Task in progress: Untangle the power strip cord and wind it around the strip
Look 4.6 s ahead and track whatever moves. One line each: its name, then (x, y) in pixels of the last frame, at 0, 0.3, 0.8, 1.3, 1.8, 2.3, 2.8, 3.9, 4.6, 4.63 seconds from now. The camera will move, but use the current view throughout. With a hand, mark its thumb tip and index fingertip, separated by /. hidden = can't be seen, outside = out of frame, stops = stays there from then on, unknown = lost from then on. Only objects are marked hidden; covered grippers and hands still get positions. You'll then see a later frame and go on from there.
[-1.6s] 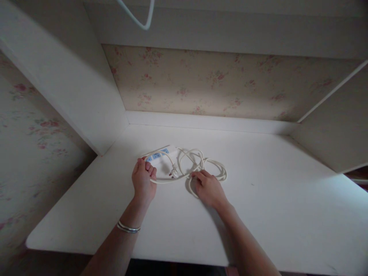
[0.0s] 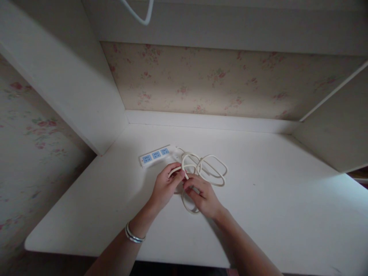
left hand: (184, 171)/(183, 166) (177, 166)/(179, 163) (159, 159)/(160, 157) (170, 170)/(170, 162) (174, 181)/(179, 176) (194, 196)/(188, 200) (190, 182)/(189, 189) (184, 174)/(182, 169) (188, 179)/(183, 181) (188, 180)/(183, 182)
right hand: (189, 189)/(184, 192) (197, 176)/(200, 173) (206, 170)/(208, 162) (212, 165)/(208, 165) (220, 162)/(217, 160) (221, 163)/(217, 160) (206, 172)/(201, 172) (189, 197)/(186, 209) (203, 172)/(202, 162) (201, 174)/(199, 164)

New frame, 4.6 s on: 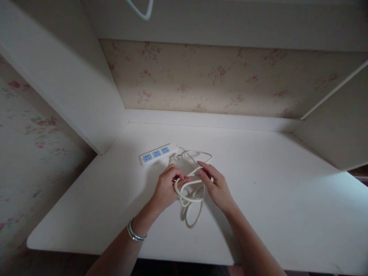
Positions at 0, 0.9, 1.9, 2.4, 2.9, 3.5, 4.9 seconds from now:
white power strip with cord: (179, 163) (182, 164) (181, 167) (180, 167) (180, 170) (175, 165) (179, 167)
left hand: (189, 178)/(184, 181) (184, 175)/(185, 174) (189, 180)/(192, 173) (190, 182)/(193, 172) (185, 173)/(189, 169) (166, 160)/(168, 154) (180, 177)/(184, 170)
right hand: (202, 172)/(200, 162) (212, 168)/(215, 170) (221, 160)/(216, 157) (195, 180)/(191, 170) (229, 163)/(232, 160) (238, 161)/(238, 152) (330, 190)/(329, 185)

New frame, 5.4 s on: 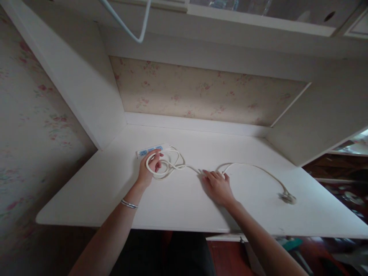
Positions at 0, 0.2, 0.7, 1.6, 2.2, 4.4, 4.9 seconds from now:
white power strip with cord: (168, 162) (161, 157) (161, 154) (163, 156) (165, 154) (160, 153) (159, 148)
left hand: (160, 154)/(161, 151) (146, 149)/(146, 147) (128, 149)/(129, 149) (156, 213)/(157, 213) (165, 172)/(164, 179) (139, 187)/(147, 180) (190, 211)/(196, 210)
right hand: (206, 178)/(205, 173) (204, 180)/(206, 177) (242, 164)/(245, 174) (242, 167)/(242, 173) (245, 161)/(242, 166) (262, 164)/(259, 168) unknown

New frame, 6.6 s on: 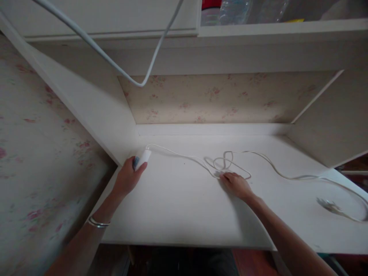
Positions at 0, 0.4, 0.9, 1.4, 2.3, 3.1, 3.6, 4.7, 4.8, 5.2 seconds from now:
white power strip with cord: (140, 160) (175, 177) (179, 195) (175, 187) (173, 182) (197, 223) (190, 196) (175, 192) (183, 204) (203, 236)
left hand: (145, 162)/(137, 158) (177, 182)/(171, 170) (187, 199)/(179, 174) (174, 192)/(182, 173) (170, 189)/(174, 166) (190, 234)/(205, 212) (186, 205)/(193, 183) (169, 196)/(177, 185) (177, 209)/(186, 195) (214, 259)/(208, 226)
right hand: (221, 176)/(221, 177) (189, 170)/(185, 163) (196, 167)/(195, 157) (186, 201)/(189, 196) (187, 191)/(187, 197) (197, 183)/(205, 194) unknown

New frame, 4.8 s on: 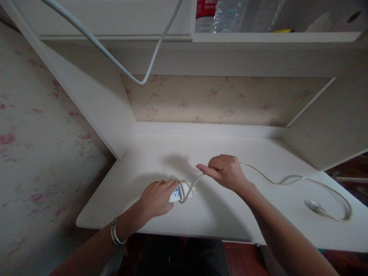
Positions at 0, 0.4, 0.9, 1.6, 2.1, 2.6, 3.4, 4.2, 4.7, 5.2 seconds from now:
white power strip with cord: (174, 194) (189, 220) (174, 186) (171, 179) (174, 192) (177, 213) (164, 177) (168, 185) (176, 189) (168, 164)
left hand: (169, 199)/(179, 187) (196, 238)/(194, 211) (181, 197)/(168, 182) (174, 184)/(170, 172) (178, 199)/(178, 178) (183, 232)/(182, 201) (167, 182)/(162, 165) (170, 192)/(174, 179) (173, 199)/(176, 183) (169, 172)/(167, 163)
right hand: (200, 168)/(212, 175) (188, 156)/(196, 166) (192, 179)/(198, 192) (189, 196)/(196, 202) (184, 185)/(192, 193) (170, 184)/(186, 193) (179, 181)/(185, 187) (167, 166)/(176, 172) (169, 156)/(177, 167) unknown

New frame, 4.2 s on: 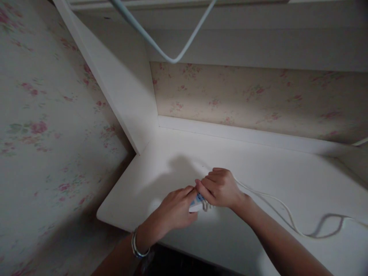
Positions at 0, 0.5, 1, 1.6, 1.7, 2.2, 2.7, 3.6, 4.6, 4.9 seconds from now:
white power strip with cord: (197, 203) (208, 213) (198, 178) (203, 195) (205, 201) (224, 226) (211, 194) (202, 180) (222, 206) (202, 173)
left hand: (196, 211)/(202, 194) (204, 227)/(209, 205) (200, 188)/(198, 176) (205, 203)/(203, 192) (208, 210)/(206, 197) (222, 245)/(220, 219) (207, 205)/(207, 191) (200, 192)/(204, 180) (214, 219)/(214, 212) (196, 188)/(195, 182)
right hand: (199, 181)/(207, 190) (199, 166)/(206, 181) unknown

